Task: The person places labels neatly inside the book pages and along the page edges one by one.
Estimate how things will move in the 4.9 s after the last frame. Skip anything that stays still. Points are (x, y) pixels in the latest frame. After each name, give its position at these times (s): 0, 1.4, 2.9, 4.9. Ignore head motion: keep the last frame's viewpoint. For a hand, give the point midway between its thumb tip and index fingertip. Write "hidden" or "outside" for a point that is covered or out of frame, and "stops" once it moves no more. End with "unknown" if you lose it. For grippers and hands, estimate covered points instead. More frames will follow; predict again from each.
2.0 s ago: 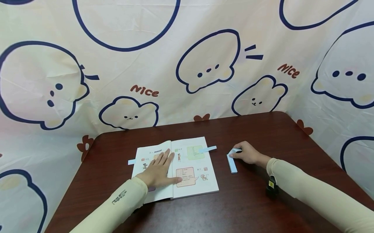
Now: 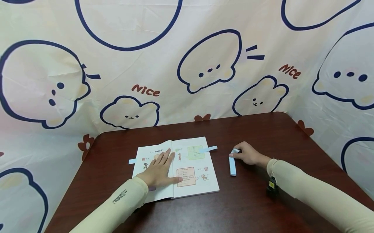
blue sticky label strip: (235, 152) (239, 144) (232, 144) (221, 154)
right hand: (228, 157) (228, 149) (228, 145) (213, 156)

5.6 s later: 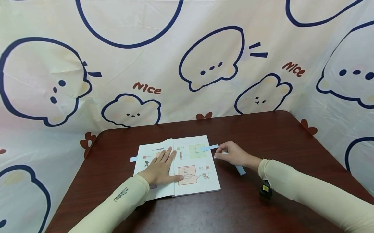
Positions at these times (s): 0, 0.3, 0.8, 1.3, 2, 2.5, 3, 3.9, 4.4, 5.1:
blue sticky label strip: (220, 155) (219, 155) (217, 155) (214, 157) (211, 159) (210, 161) stops
right hand: (211, 156) (210, 157) (208, 157) (205, 160) (204, 162) stops

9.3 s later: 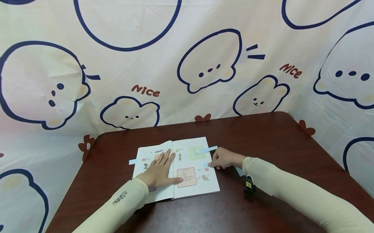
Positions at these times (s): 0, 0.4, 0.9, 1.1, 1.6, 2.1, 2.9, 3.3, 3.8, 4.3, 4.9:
right hand: (209, 167) (211, 167) (213, 165) (209, 165) (204, 164) (204, 163) (210, 161) (212, 159) (214, 157) (216, 157) (219, 157)

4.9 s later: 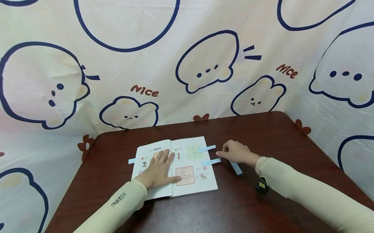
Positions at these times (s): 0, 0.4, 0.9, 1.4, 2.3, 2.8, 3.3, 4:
left hand: (174, 164) (175, 166) (173, 166) (171, 165) (160, 183) (148, 188) (143, 179) (131, 169)
right hand: (217, 156) (218, 159) (214, 172) (214, 177) stops

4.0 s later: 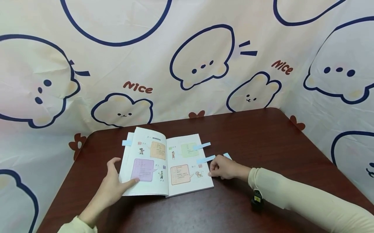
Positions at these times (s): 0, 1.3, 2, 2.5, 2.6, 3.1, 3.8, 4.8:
illustrated book: (167, 164) (182, 162) (187, 162) stops
left hand: (124, 168) (165, 164) (184, 165) (192, 171) (195, 172) (197, 170) (199, 168) (197, 164)

